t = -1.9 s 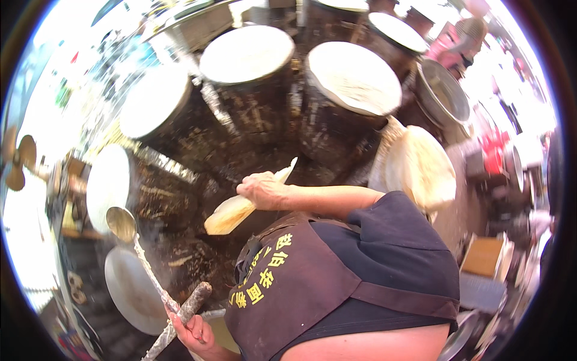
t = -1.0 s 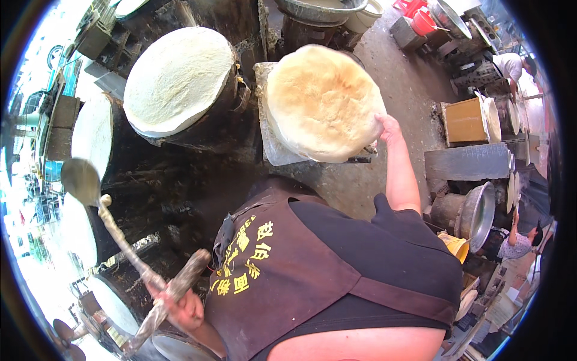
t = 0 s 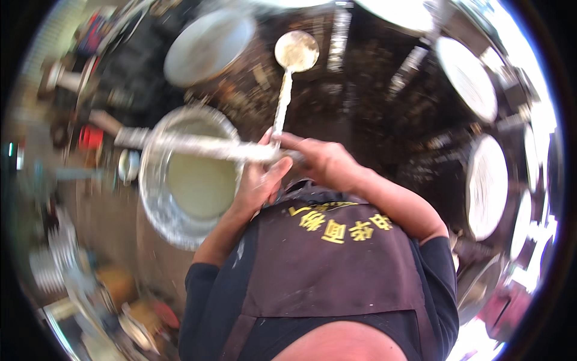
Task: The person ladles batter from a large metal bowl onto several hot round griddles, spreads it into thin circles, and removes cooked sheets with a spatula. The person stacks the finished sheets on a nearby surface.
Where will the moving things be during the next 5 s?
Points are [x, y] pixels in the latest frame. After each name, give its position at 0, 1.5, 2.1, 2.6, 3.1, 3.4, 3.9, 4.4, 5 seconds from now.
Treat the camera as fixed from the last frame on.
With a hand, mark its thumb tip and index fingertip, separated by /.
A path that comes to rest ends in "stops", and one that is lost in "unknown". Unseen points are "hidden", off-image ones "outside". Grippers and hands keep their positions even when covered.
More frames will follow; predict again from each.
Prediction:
long-handled metal ladle: [286, 90] [222, 199] [132, 194] [159, 178] [161, 174] [154, 155] [162, 71] [208, 29] [152, 21]
long flat wooden spreader stick: [212, 149] [268, 134] [218, 156] [210, 119] [180, 109] [201, 104] [206, 54] [243, 23] [247, 23]
left hand: [282, 159]/[270, 135] [219, 227]/[226, 217] [160, 241]/[149, 223] [177, 207]/[174, 196] [172, 184]/[170, 174] [181, 176]/[178, 173] [171, 96]/[168, 94] [216, 48]/[213, 46] [158, 44]/[157, 42]
right hand: [303, 170]/[284, 136] [311, 164]/[303, 150] [269, 152]/[255, 150] [251, 125]/[237, 117] [231, 106]/[221, 103] [243, 96]/[232, 97] [264, 54]/[249, 47] [277, 42]/[267, 29] [268, 48]/[262, 37]

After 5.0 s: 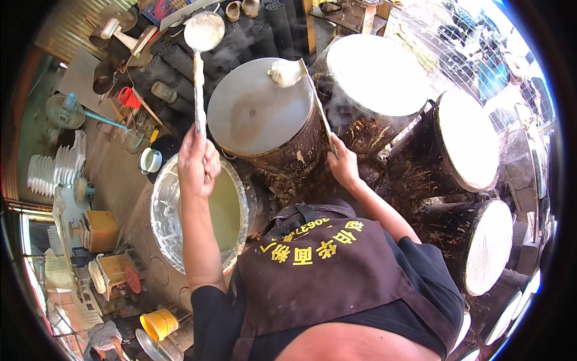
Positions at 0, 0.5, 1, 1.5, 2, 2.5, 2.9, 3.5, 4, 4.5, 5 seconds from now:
long-handled metal ladle: [199, 81] [134, 189] [129, 215] [131, 207] [139, 216] [156, 219] [153, 218] [152, 223] [156, 221] [154, 219] [159, 218]
long flat wooden spreader stick: [320, 106] [286, 93] [264, 88] [262, 87] [275, 77] [269, 69] [260, 69] [244, 106] [241, 101] [239, 100] [252, 114]
left hand: [199, 132]/[201, 117] [155, 243]/[159, 222] [152, 260]/[154, 243] [149, 251]/[153, 236] [161, 257]/[164, 242] [180, 258]/[183, 243] [177, 258]/[180, 242] [180, 264]/[183, 249] [183, 265]/[185, 249] [184, 268]/[184, 251] [186, 268]/[190, 247]
right hand: [327, 154]/[327, 134] [298, 130]/[295, 116] [285, 120]/[278, 107] [288, 112]/[279, 101] [293, 97]/[286, 85] [293, 95]/[285, 84] [291, 91]/[281, 83] [291, 97]/[278, 95] [288, 87]/[280, 86] [283, 88]/[275, 89] [298, 91]/[290, 95]

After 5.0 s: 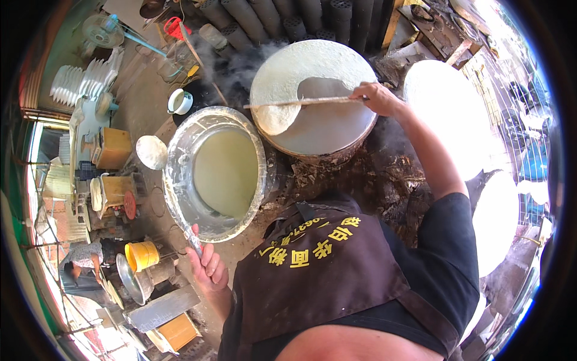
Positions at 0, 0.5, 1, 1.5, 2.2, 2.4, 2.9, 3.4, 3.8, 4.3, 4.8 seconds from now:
long-handled metal ladle: [170, 192] [170, 181] [154, 178] [157, 170] [167, 170] [171, 166] [182, 158] [210, 133] [214, 139] [198, 153] [208, 173]
long flat wooden spreader stick: [304, 102] [305, 105] [299, 149] [300, 156] [354, 125] [357, 115] [345, 78] [336, 84] [337, 100] [377, 92] [344, 78]
left hand: [186, 251]/[196, 229] [179, 235]/[189, 215] [159, 228]/[170, 209] [158, 219]/[171, 200] [169, 227]/[181, 206] [171, 227]/[184, 206] [177, 232]/[192, 209] [188, 217]/[206, 218] [192, 210]/[215, 192] [186, 223]/[206, 203] [198, 245]/[215, 224]
right hand: [364, 98]/[354, 98] [330, 176]/[330, 153] [314, 200]/[316, 182] [323, 203]/[326, 187] [372, 176]/[373, 160] [375, 162]/[376, 146] [366, 126]/[365, 111] [357, 123]/[355, 108] [355, 142]/[351, 122] [368, 141]/[366, 124] [365, 119]/[358, 101]

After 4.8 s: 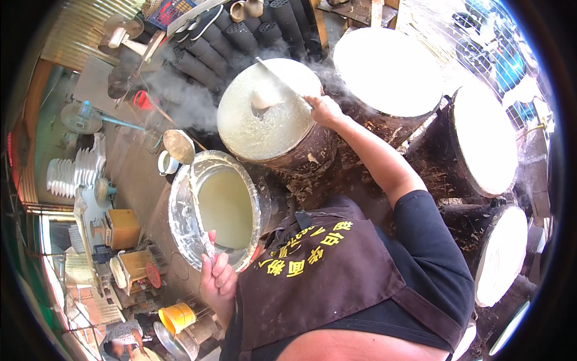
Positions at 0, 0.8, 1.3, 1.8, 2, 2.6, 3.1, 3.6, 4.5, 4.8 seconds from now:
long-handled metal ladle: [195, 190] [225, 142] [244, 159] [185, 213] [211, 226] [241, 236] [247, 250] [160, 258] [217, 224] [253, 193]
long flat wooden spreader stick: [285, 84] [297, 125] [261, 148] [279, 150] [273, 170] [293, 191] [289, 203] [279, 216] [274, 198] [350, 218]
left hand: [201, 254]/[213, 234] [233, 169]/[234, 166] [245, 170]/[253, 172] [192, 238]/[193, 228] [222, 248]/[218, 240] [226, 260]/[230, 246] [240, 270]/[247, 262] [192, 303]/[180, 285] [206, 258]/[211, 245] [229, 235]/[238, 213]
right hand: [317, 108]/[306, 97] [310, 164]/[309, 146] [300, 188]/[295, 171] [315, 188]/[305, 174] [309, 204]/[299, 187] [317, 248]/[315, 228] [321, 257]/[317, 238] [320, 248]/[311, 232] [309, 249]/[305, 228] [340, 269]/[350, 250]

